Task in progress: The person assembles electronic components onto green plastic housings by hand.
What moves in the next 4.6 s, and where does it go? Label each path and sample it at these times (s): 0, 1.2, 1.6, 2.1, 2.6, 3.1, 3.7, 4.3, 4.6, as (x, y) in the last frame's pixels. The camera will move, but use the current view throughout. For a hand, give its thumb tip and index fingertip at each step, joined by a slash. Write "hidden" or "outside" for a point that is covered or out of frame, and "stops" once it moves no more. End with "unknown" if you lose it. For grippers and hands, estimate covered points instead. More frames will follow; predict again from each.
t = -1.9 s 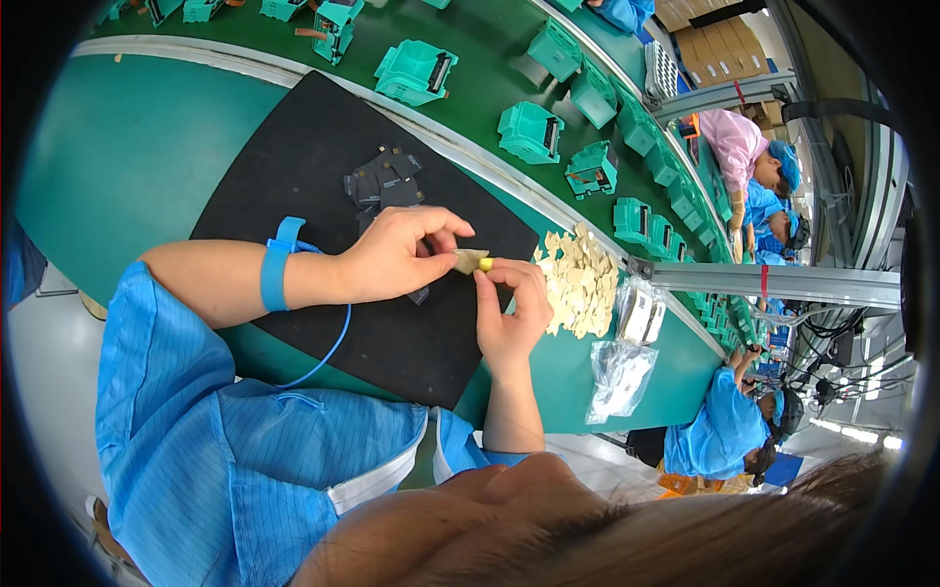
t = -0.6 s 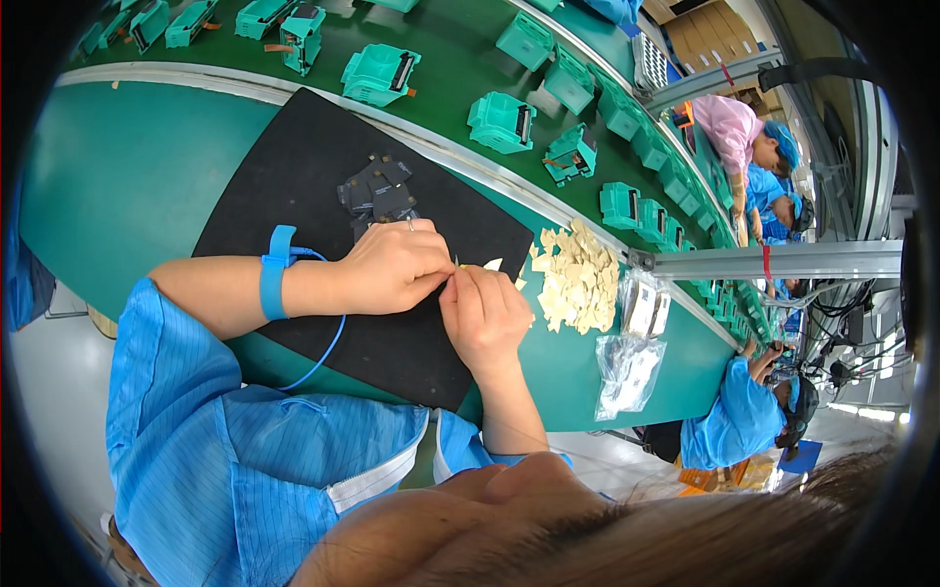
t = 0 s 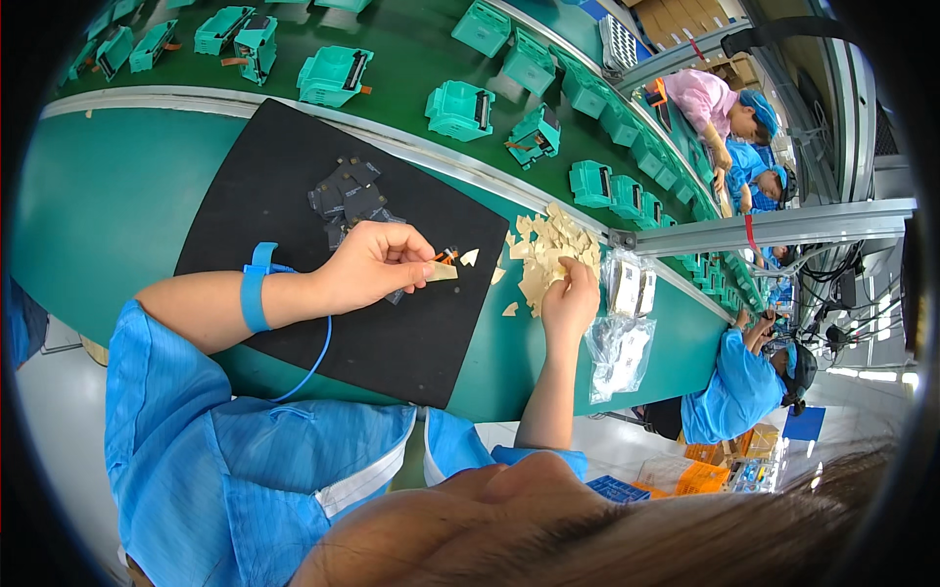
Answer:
black adhesive flex circuit: (441, 269) (447, 294) (445, 289) (456, 294) (458, 299) (467, 304) (463, 334) (514, 331) (516, 324)
green plastic housing: (649, 211) (649, 211) (649, 211) (649, 211) (649, 211) (655, 201) (453, 345) (472, 335) (468, 330)
left hand: (429, 271)/(433, 266) (433, 304)/(439, 301) (428, 303)/(436, 298) (436, 304)/(438, 301) (435, 308)/(436, 302) (443, 320)/(455, 307) (452, 319)/(485, 237) (449, 359)/(473, 322) (448, 362)/(465, 319)
right hand: (569, 266)/(568, 262) (446, 299)/(454, 292) (444, 301)/(451, 293) (560, 274)/(566, 282) (641, 215)/(641, 212) (654, 190)/(663, 195) (482, 323)/(479, 313) (517, 319)/(525, 320) (500, 307)/(510, 312)

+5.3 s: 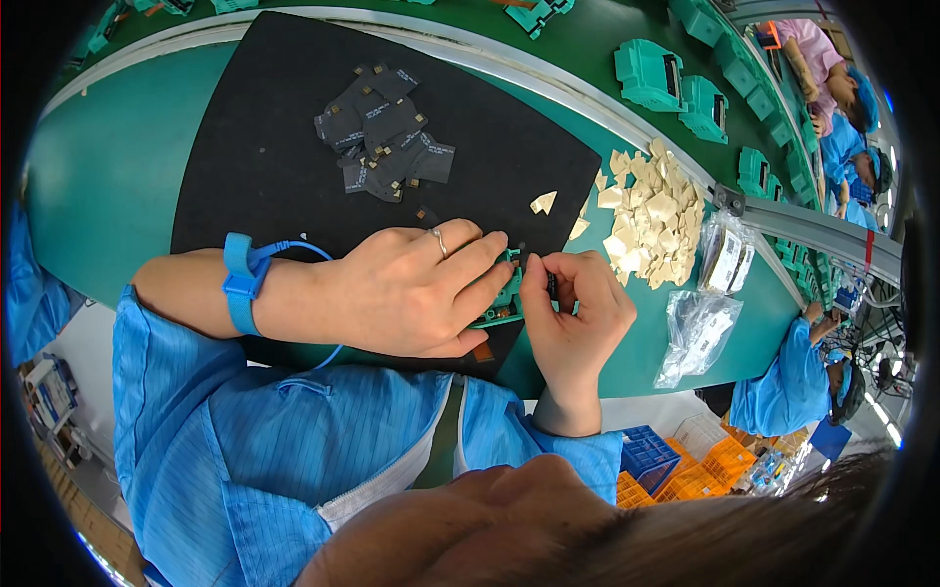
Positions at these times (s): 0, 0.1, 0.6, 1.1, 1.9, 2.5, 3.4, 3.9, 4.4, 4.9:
black adhesive flex circuit: (549, 283) (549, 283) (524, 267) (544, 284) (497, 305) (498, 306) (493, 302) (492, 302) (483, 301) (492, 299)
green plastic housing: (498, 291) (498, 290) (495, 290) (499, 301) (482, 310) stops
left hand: (473, 326)/(500, 266) (473, 326)/(498, 265) (467, 325)/(498, 262) (471, 328)/(524, 269) (446, 340)/(480, 293) unknown
right hand: (533, 263)/(545, 271) (533, 262)/(545, 270) (534, 251)/(544, 261) (552, 256)/(554, 266) (514, 286)/(542, 288) (510, 287)/(537, 293) (508, 284)/(536, 292) (507, 286)/(535, 295) (509, 285)/(538, 277) (462, 332)/(505, 259)

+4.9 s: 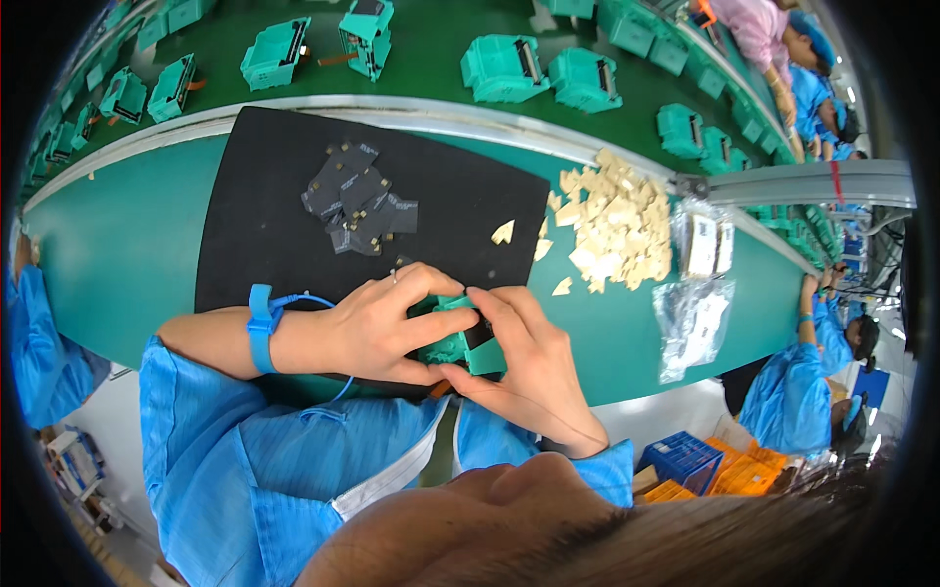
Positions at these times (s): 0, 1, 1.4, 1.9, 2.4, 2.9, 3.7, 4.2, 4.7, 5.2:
green plastic housing: (461, 335) (631, 108) stops
black adhesive flex circuit: (402, 263) (433, 272) (511, 273) (504, 276) (499, 270) (479, 275) (522, 291) (550, 294) (536, 310) (535, 308)
left hand: (441, 377)/(465, 316) (448, 385)/(443, 377) (479, 326)/(465, 310) (489, 300)/(489, 278) (493, 283)/(491, 277) (470, 285)/(471, 279) (501, 287)/(507, 282) (520, 289)/(528, 280) (520, 316)/(523, 314) (517, 316)/(522, 315)
right hand: (456, 364)/(480, 292) (435, 286)/(444, 260) (506, 260)/(519, 264) (493, 283)/(504, 289) (514, 266)/(525, 264) (488, 280)/(489, 273) (610, 267)/(616, 257) (542, 296)/(560, 294) (529, 313)/(535, 314) (528, 313)/(533, 312)

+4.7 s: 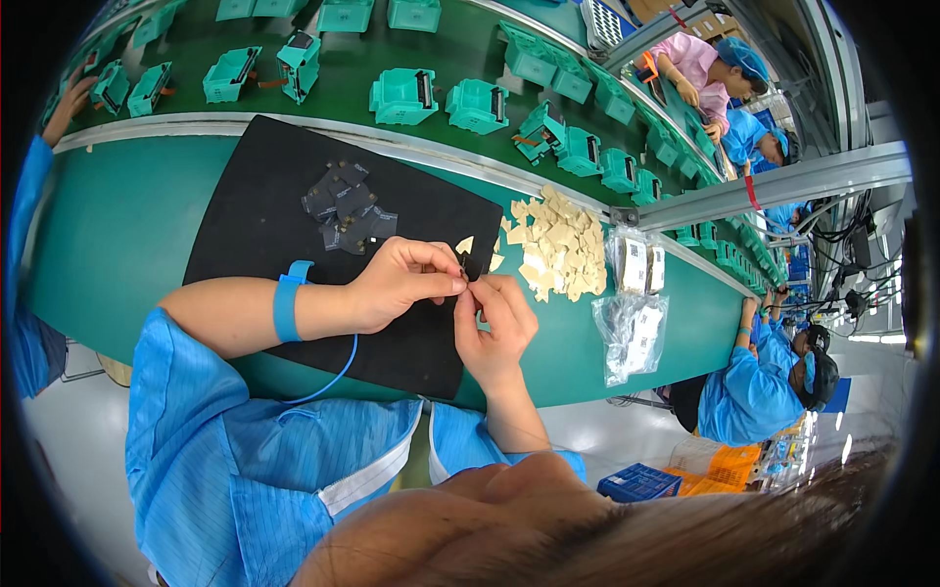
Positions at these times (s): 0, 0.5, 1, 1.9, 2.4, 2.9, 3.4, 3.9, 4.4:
black adhesive flex circuit: (468, 271) (468, 274) (478, 265) (472, 269) (480, 284) (476, 294) (469, 306) (445, 318) (468, 332)
green plastic housing: (645, 186) (645, 186) (645, 186) (645, 186) (645, 186) (634, 176) (500, 287) (481, 324) (485, 302)
left hand: (458, 285)/(460, 283) (455, 288)/(459, 287) (457, 274)/(458, 277) (464, 283)/(467, 289) (466, 294)/(473, 287) (459, 306)/(459, 302) (453, 302)/(459, 277) (433, 316)/(439, 284) (454, 322)/(477, 267)
right hand: (465, 287)/(470, 283) (465, 289)/(468, 284) (502, 282)/(510, 276) (473, 286)/(478, 279) (565, 258)/(577, 260) (622, 191)/(624, 190) (450, 290)/(454, 278) (460, 293)/(446, 297) (505, 307)/(509, 295)

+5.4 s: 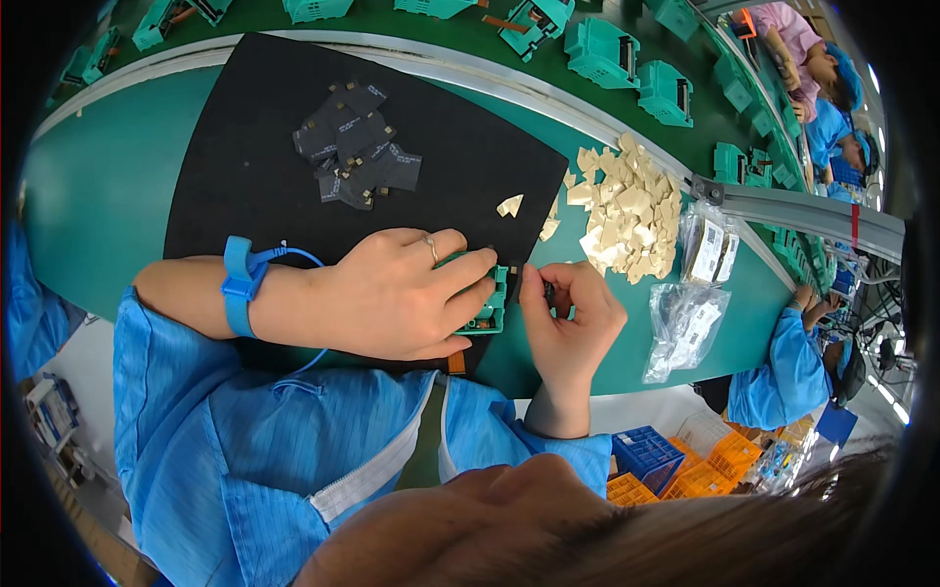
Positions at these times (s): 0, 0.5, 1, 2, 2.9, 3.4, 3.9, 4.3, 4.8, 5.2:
black adhesive flex circuit: (546, 292) (537, 304) (534, 301) (528, 303) (492, 309) (490, 311) (489, 311) (479, 314) (493, 309) hidden
green plastic housing: (482, 299) (482, 285) (482, 281) (512, 308) (493, 305) (494, 306) (494, 307) (494, 307) (497, 318) (555, 260)
left hand: (449, 335)/(476, 287) (457, 334)/(478, 283) (460, 331)/(484, 282) (467, 340)/(507, 292) (446, 340)/(470, 294) (444, 344)/(469, 297) unknown
right hand: (530, 270)/(544, 280) (518, 280)/(533, 291) (518, 281)/(531, 290) (540, 281)/(547, 288) (504, 297)/(529, 302) (503, 300)/(526, 307) (501, 299)/(523, 308) (499, 302)/(524, 298) (453, 348)/(511, 281) (578, 256)/(605, 212)

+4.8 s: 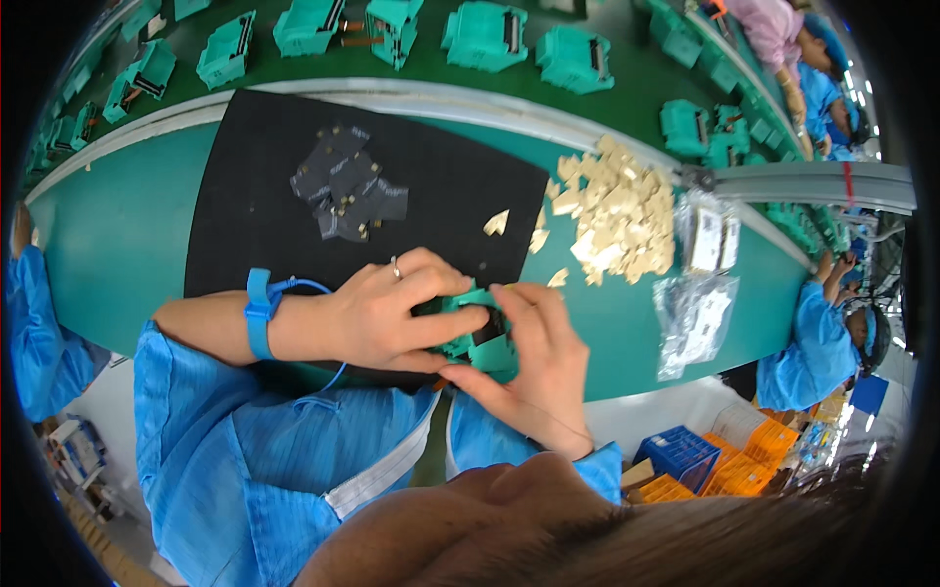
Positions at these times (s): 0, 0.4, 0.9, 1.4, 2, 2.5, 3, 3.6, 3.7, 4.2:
green plastic housing: (476, 332) (536, 271) (610, 82) stops
black adhesive flex circuit: (388, 201) (388, 201) (388, 201) (388, 201) (476, 246) (470, 244) (494, 275) (503, 260) (507, 258) (512, 266)
left hand: (446, 356)/(478, 321) (456, 360)/(500, 336) (453, 334)/(474, 322) (450, 343)/(441, 333) (466, 265)/(480, 252) (461, 258)/(466, 252) (477, 276)/(480, 269) (484, 261)/(489, 253) (484, 267)/(491, 257) (488, 280)/(496, 273)
right hand: (455, 364)/(501, 296) (568, 263)/(588, 217) (636, 97)/(663, 77) (441, 211)/(445, 188) (490, 251)/(490, 253) (487, 255)/(485, 246) (519, 257)/(528, 255) (518, 265)/(529, 256) (497, 271)/(507, 266) (499, 276)/(512, 277)

